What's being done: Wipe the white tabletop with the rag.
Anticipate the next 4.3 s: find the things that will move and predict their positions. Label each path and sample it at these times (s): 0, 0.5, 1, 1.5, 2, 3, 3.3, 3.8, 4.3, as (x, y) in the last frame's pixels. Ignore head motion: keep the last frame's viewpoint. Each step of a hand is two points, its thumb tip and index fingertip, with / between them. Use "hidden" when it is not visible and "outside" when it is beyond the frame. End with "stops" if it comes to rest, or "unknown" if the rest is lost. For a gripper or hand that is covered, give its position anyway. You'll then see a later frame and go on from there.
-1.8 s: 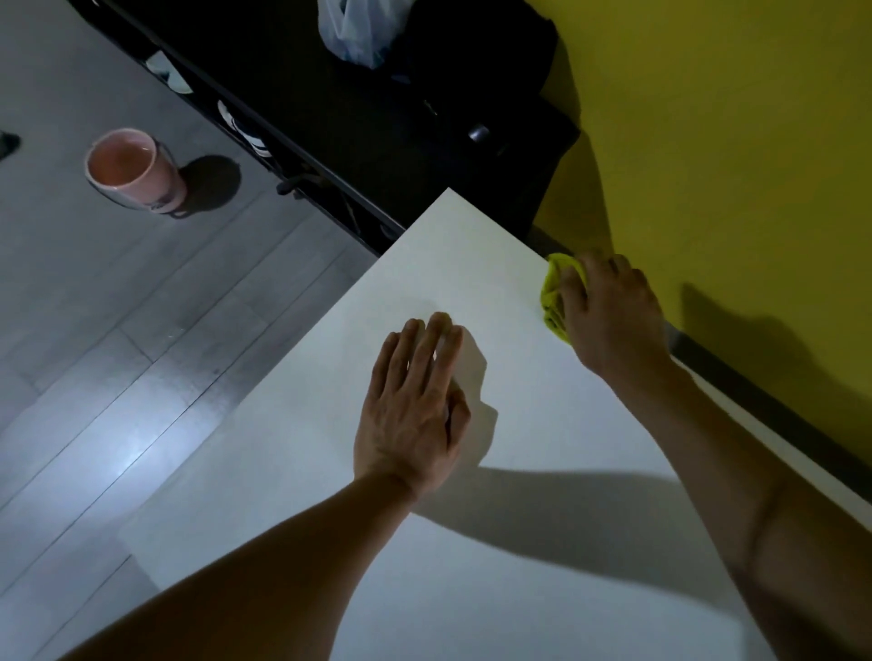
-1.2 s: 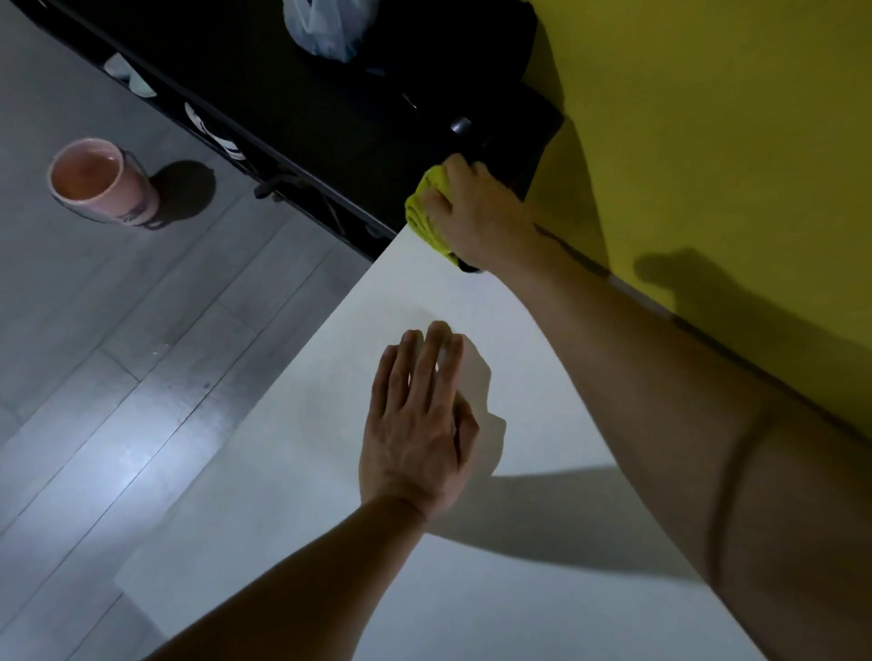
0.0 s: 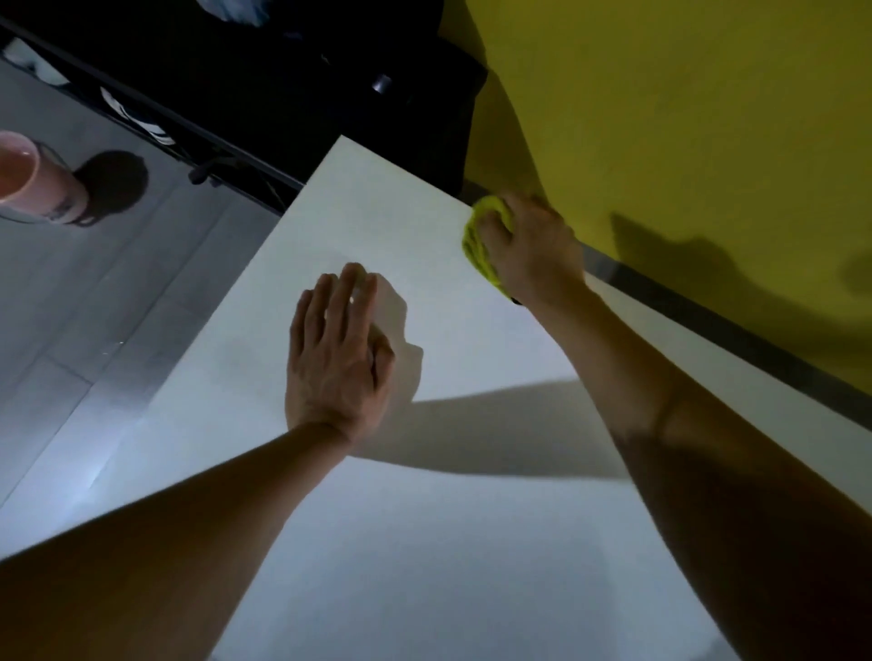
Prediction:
yellow rag with dark trim: (485, 241) (588, 299) (698, 364) (583, 296) (779, 405) (860, 448) (666, 339) outside (826, 438)
left hand: (375, 331)/(362, 275) (478, 403)/(476, 344) (614, 473)/(615, 402) (616, 470)/(613, 398) (616, 466)/(618, 398) (623, 473)/(624, 400) (622, 471)/(623, 400) (780, 552)/(760, 470) (838, 569)/(805, 492)
right hand: (488, 218)/(496, 218) (597, 280)/(604, 268) (709, 345)/(701, 330) (597, 278)/(594, 266) (803, 392)/(786, 379) outside/(865, 416) (687, 326)/(687, 301) outside (853, 427)/(848, 395)

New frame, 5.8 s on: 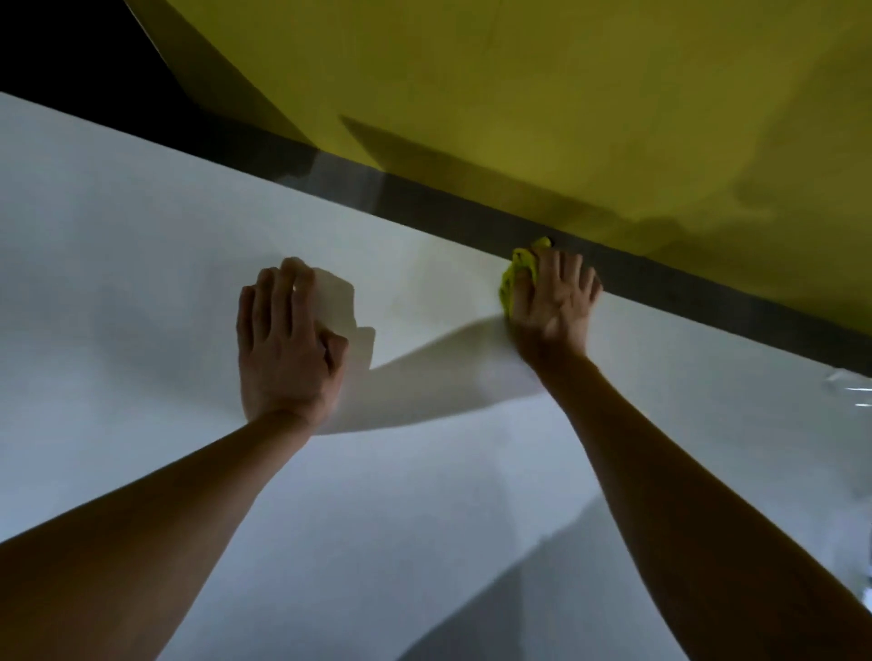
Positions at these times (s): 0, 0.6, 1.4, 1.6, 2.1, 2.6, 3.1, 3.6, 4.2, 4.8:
yellow rag with dark trim: (520, 277) (511, 277) (590, 306) (509, 281) (722, 340) (581, 301) (749, 349) (707, 340) (728, 340) (871, 389)
left hand: (326, 330)/(296, 270) (330, 332)/(300, 275) (567, 405)/(554, 348) (566, 407)/(550, 351) (572, 404)/(556, 345) (571, 404)/(551, 347) (574, 410)/(574, 355) (670, 436)/(679, 389) (755, 452)/(749, 412) (760, 451)/(777, 405)
right hand: (527, 272)/(539, 262) (519, 274)/(521, 258) (603, 300)/(600, 279) (516, 277)/(514, 251) (743, 337)/(719, 324) (590, 296)/(589, 272) (766, 347)/(760, 340) (722, 331)/(709, 316) (738, 337)/(730, 316) outside

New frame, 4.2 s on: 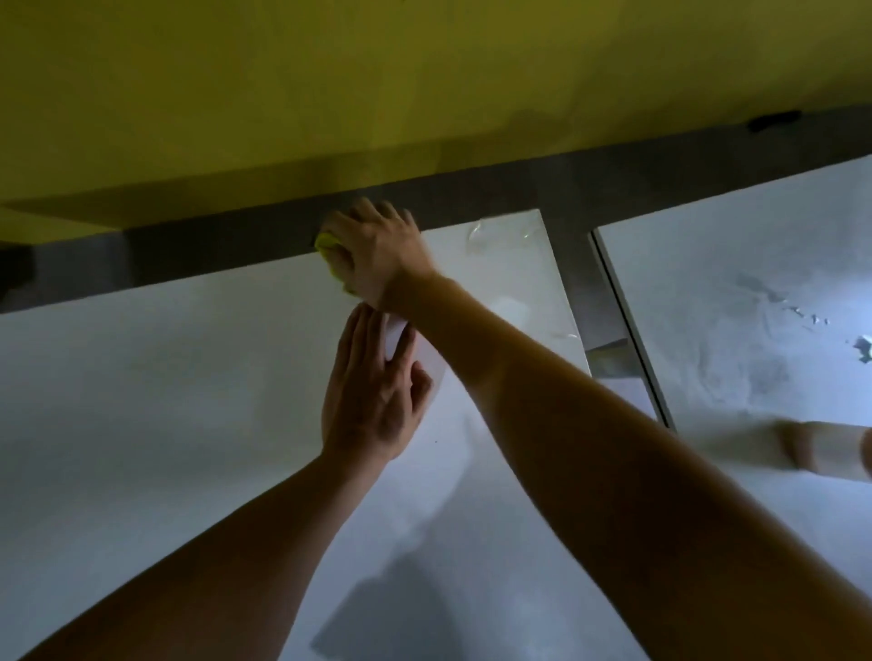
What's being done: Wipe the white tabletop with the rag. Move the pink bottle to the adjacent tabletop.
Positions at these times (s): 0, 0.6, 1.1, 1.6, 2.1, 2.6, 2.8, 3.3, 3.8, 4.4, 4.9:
yellow rag with dark trim: (334, 256) (528, 220) (562, 325) (588, 356) (646, 479) (862, 627) outside outside outside (825, 432) (803, 432)
pink bottle with rounded cap: (842, 450) (842, 450) (842, 450) (842, 450) (842, 450) (842, 450) (842, 450) (842, 450) (844, 415) (765, 468) (593, 566)
left hand: (417, 358)/(403, 316) (419, 355)/(412, 298) (419, 353)/(414, 296) (421, 358)/(417, 302) (509, 554)/(489, 500) outside/(608, 607) (713, 638)/(691, 583) outside/(851, 427) outside/(859, 407) (827, 493)/(761, 455) (649, 562)/(570, 565)
right hand: (328, 249)/(327, 228) (537, 207)/(540, 210) (569, 331)/(578, 317) (570, 370)/(594, 345) (623, 509)/(634, 469) outside outside (844, 537)/(864, 485) outside (799, 476)/(812, 426) (774, 465)/(798, 421)

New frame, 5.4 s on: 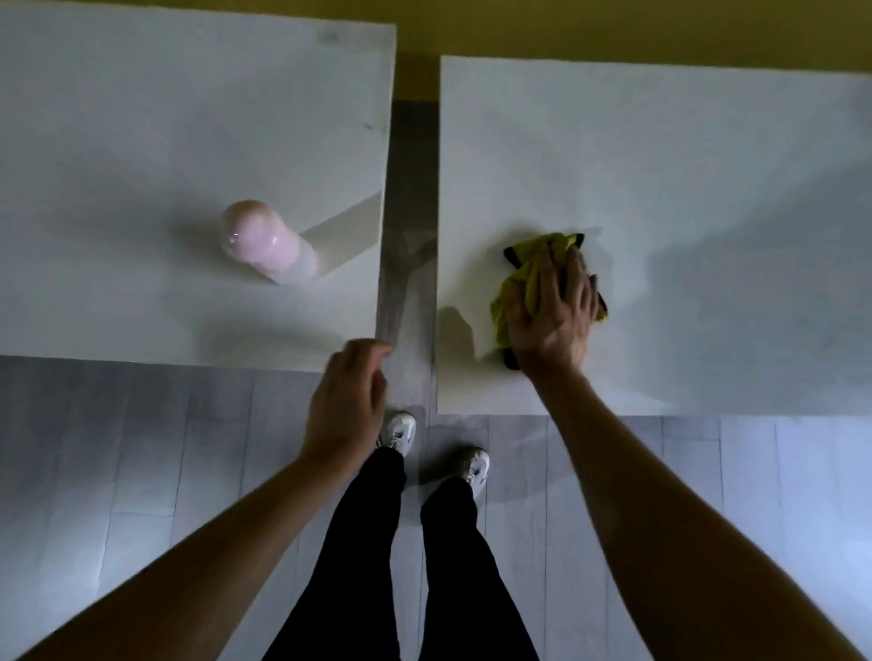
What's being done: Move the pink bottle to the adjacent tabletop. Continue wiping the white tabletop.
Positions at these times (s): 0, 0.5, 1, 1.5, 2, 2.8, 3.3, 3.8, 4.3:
yellow rag with dark trim: (542, 279) (601, 350) (559, 285) (711, 263) (471, 185) (558, 118) (608, 83) (478, 83) (515, 99)
left hand: (373, 373)/(385, 350) (471, 350)/(475, 321) (470, 361)/(456, 316) (487, 314)/(479, 266) (475, 296)/(468, 250) (482, 239)/(472, 192) (486, 234)/(471, 193) (486, 233)/(473, 192) (481, 239)/(470, 192)
right hand: (516, 288)/(544, 254) (570, 363)/(596, 330) (525, 308)/(535, 273) (687, 266)/(694, 242) (460, 208)/(452, 175) (534, 140)/(533, 112) (592, 71)/(602, 58) (465, 75)/(466, 56) (495, 119)/(506, 89)

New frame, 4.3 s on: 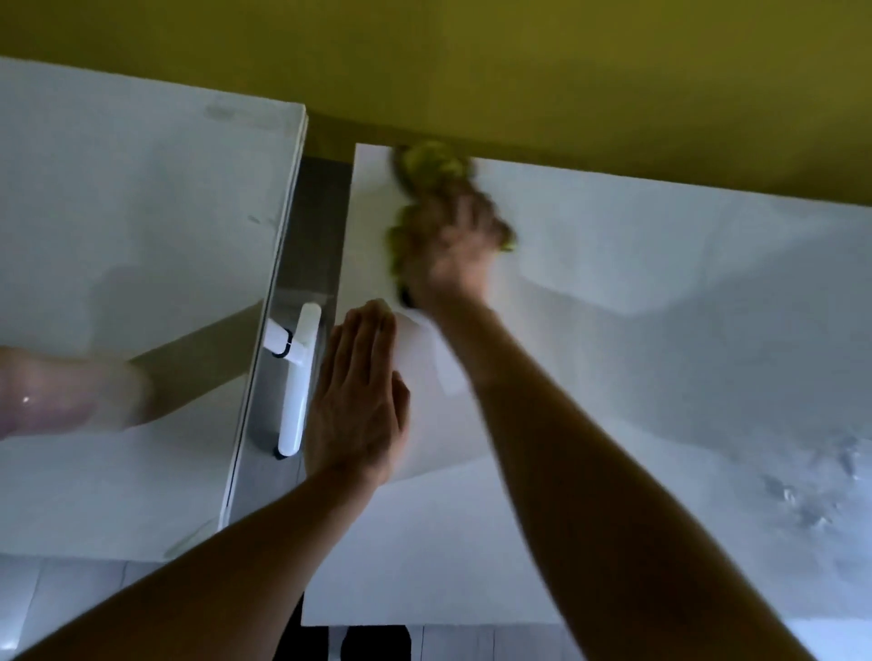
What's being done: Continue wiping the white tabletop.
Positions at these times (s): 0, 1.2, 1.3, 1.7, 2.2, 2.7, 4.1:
yellow rag with dark trim: (439, 204) (661, 418) (677, 434) (524, 492) (854, 543) (728, 457) outside
left hand: (390, 370)/(377, 312) (394, 373)/(390, 320) (395, 380)/(397, 325) (481, 423)/(510, 387) (639, 490)/(642, 435) (630, 483)/(631, 428) (627, 479)/(624, 420)
right hand: (412, 226)/(430, 191) (637, 444)/(663, 401) (648, 456)/(680, 418) (479, 521)/(514, 463) (832, 569)/(861, 535) (698, 497)/(724, 449) outside

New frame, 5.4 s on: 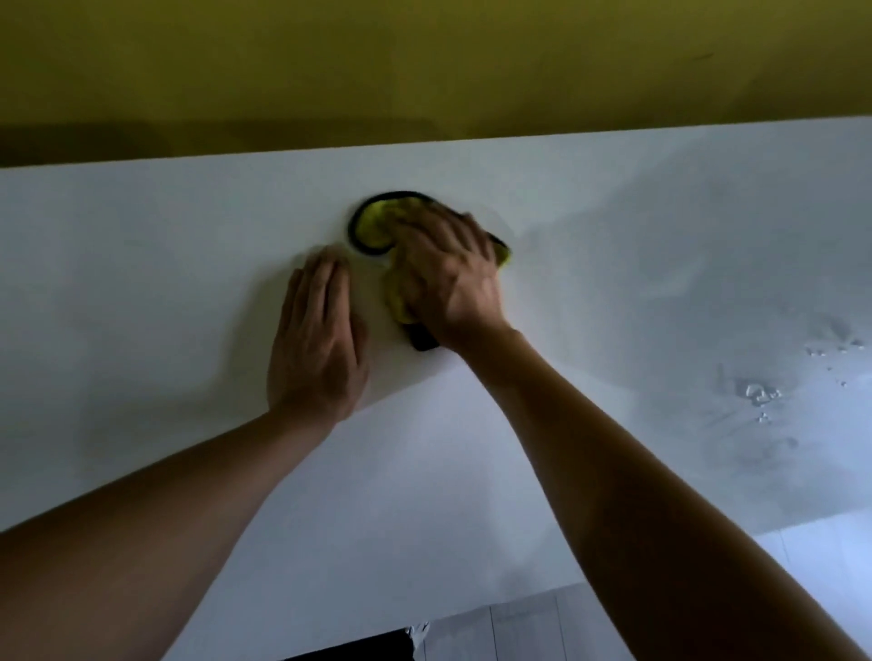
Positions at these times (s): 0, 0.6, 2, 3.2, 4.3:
yellow rag with dark trim: (409, 249) (335, 184) (492, 305) (856, 427) (707, 403)
left hand: (347, 311)/(330, 260) (345, 311)/(332, 260) (352, 315)/(339, 263) (642, 398)/(648, 345) (636, 387)/(634, 333)
right hand: (403, 259)/(401, 224) (327, 201)/(320, 161) (469, 331)/(490, 292) (846, 439)/(867, 404) (695, 424)/(703, 379)

